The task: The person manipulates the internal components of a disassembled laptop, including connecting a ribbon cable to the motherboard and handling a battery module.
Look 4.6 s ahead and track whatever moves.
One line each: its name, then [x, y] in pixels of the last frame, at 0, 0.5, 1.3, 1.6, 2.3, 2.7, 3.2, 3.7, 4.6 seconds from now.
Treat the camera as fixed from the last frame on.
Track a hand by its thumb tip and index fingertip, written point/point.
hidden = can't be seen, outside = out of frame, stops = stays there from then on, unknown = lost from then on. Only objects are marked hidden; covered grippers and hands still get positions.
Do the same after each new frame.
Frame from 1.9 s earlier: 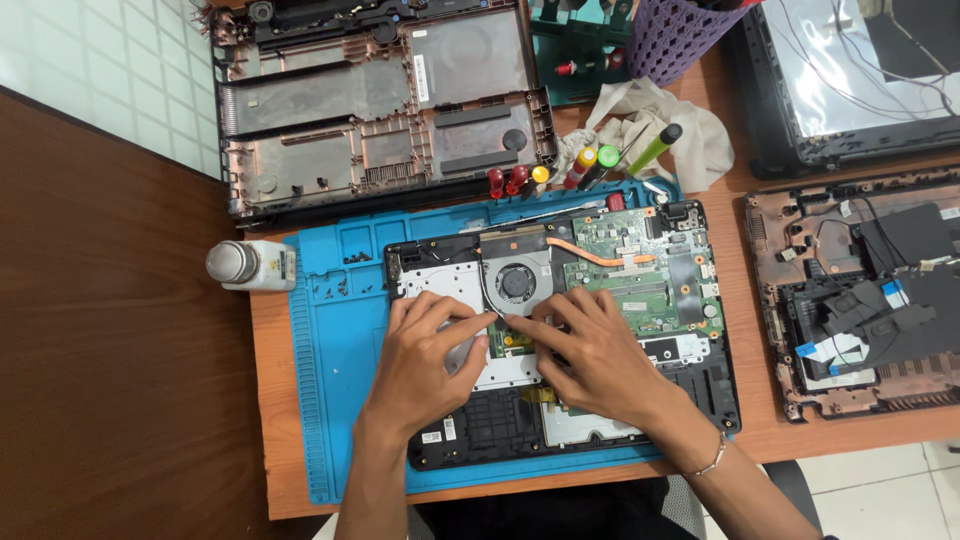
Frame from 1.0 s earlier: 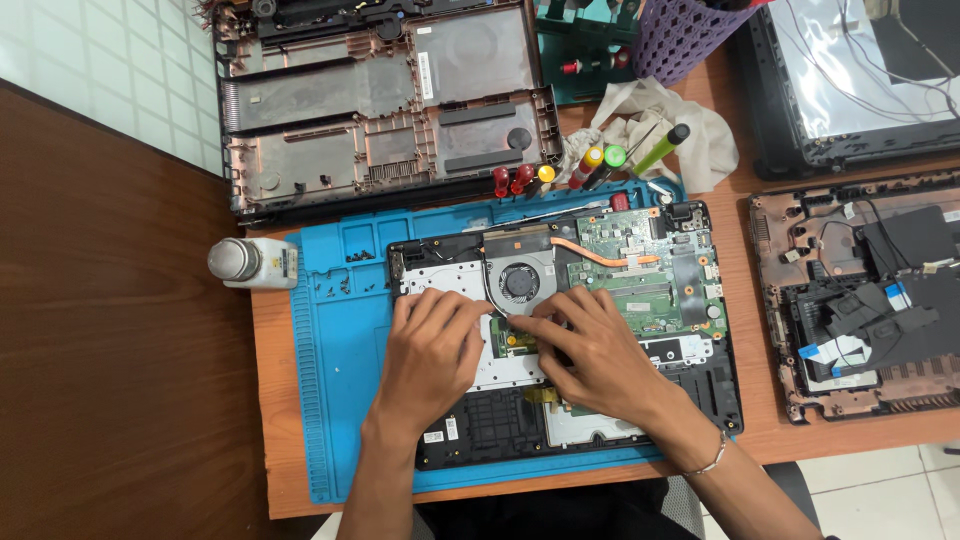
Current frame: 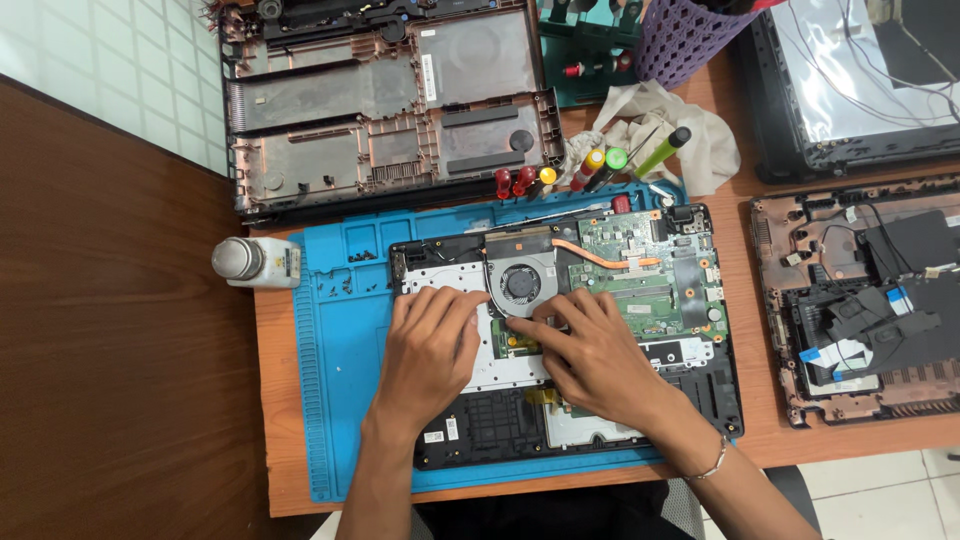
right hand: [549, 357]/[510, 320] [551, 357]/[510, 323] [548, 351]/[528, 324] [536, 338]/[537, 322] [550, 342]/[535, 315] [540, 334]/[535, 309] [537, 342]/[518, 317] [520, 339]/[517, 319] [536, 335]/[529, 314]

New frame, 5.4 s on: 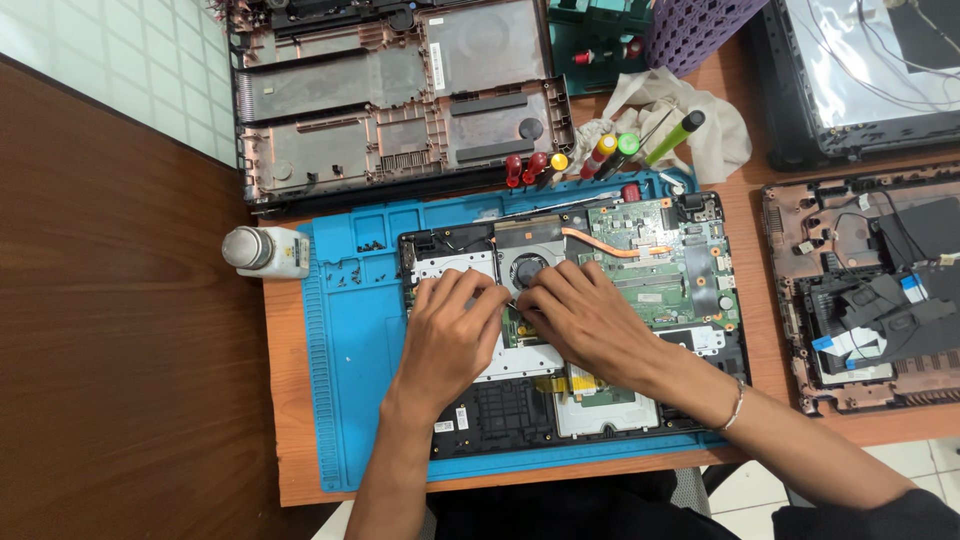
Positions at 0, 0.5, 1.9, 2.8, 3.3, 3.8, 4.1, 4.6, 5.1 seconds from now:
left hand: [497, 311]/[503, 296] [493, 321]/[503, 304] [487, 325]/[501, 310] [488, 324]/[503, 310] [495, 325]/[506, 310] [545, 348]/[533, 337] [543, 344]/[533, 340] [537, 360]/[549, 352] [544, 345]/[535, 330]
right hand: [528, 322]/[530, 305] [551, 342]/[529, 311] [551, 349]/[526, 312] [567, 349]/[548, 317] [591, 323]/[578, 306] [592, 330]/[570, 317] [606, 342]/[574, 332] [599, 340]/[567, 330] [599, 345]/[567, 339]

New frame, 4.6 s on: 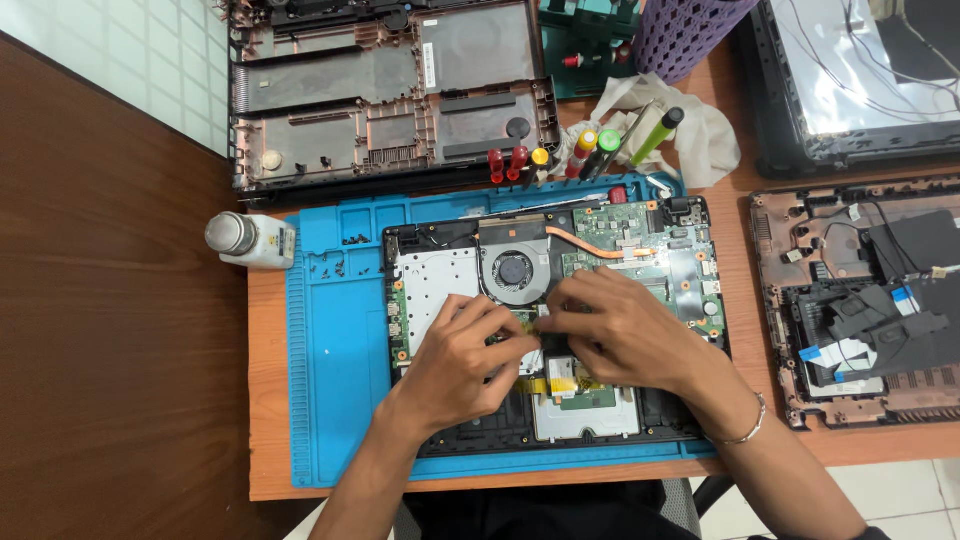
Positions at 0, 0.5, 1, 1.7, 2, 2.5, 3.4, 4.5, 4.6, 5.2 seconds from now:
left hand: [514, 359]/[526, 351] [521, 344]/[513, 327] [520, 337]/[512, 330] [520, 335]/[513, 329] [515, 329]/[506, 324] [501, 322]/[494, 319] [489, 331]/[486, 327] stops
right hand: [577, 341]/[546, 330] [577, 347]/[545, 338] [579, 350]/[557, 342] [579, 351]/[557, 345] [583, 356]/[548, 348] [578, 354]/[544, 348] [578, 359]/[536, 349] [561, 360]/[518, 338] [555, 355]/[519, 338] [543, 352]/[520, 336]

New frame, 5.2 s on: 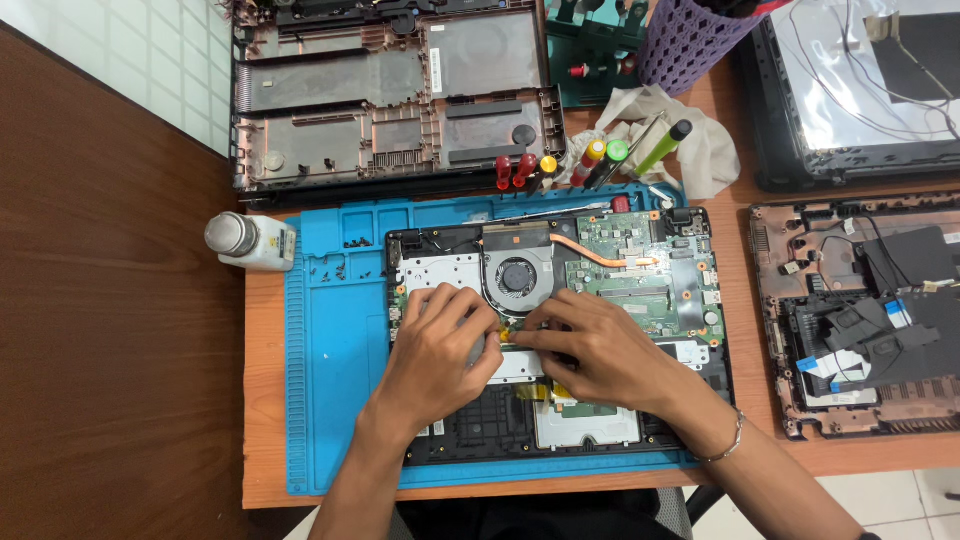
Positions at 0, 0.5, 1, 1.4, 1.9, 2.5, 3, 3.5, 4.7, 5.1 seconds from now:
left hand: [492, 336]/[489, 331] [492, 335]/[489, 331] [493, 336]/[490, 332] [494, 336]/[489, 332] [488, 360]/[500, 350] [493, 371]/[515, 353] [499, 368]/[523, 349] stops
right hand: [542, 359]/[519, 342] [531, 354]/[519, 338] [543, 353]/[520, 337] [542, 354]/[524, 337] [550, 350]/[534, 333] [553, 345]/[528, 320] [552, 338]/[527, 316] [535, 343]/[527, 316] [537, 345]/[513, 322] [537, 343]/[517, 313]

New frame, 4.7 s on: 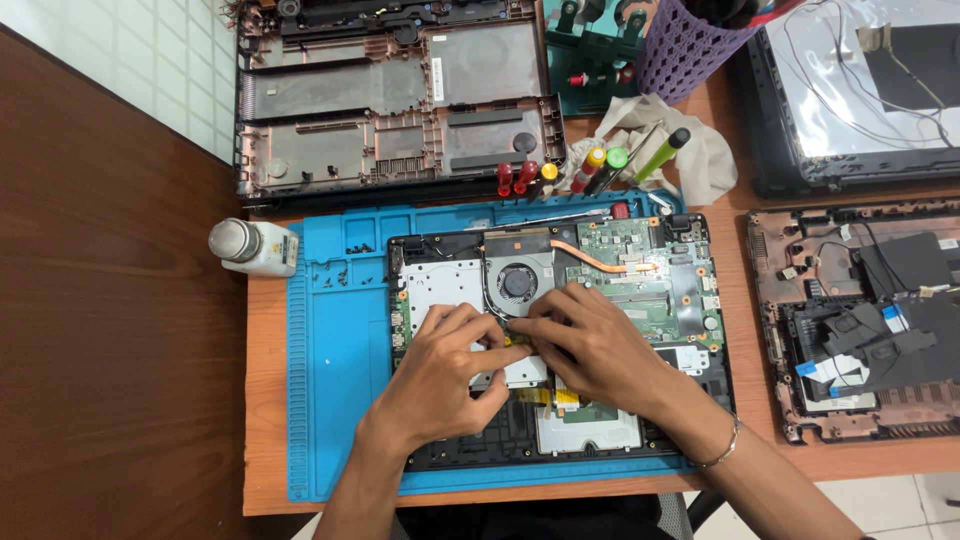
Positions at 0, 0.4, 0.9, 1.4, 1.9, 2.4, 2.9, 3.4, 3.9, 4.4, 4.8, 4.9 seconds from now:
left hand: [498, 375]/[524, 356] [498, 374]/[526, 355] [495, 376]/[515, 346] [492, 345]/[507, 321] [495, 347]/[506, 332] [500, 342]/[505, 328] [497, 344]/[504, 330] [494, 345]/[505, 332] [491, 348]/[509, 335] [492, 352]/[506, 346] stops

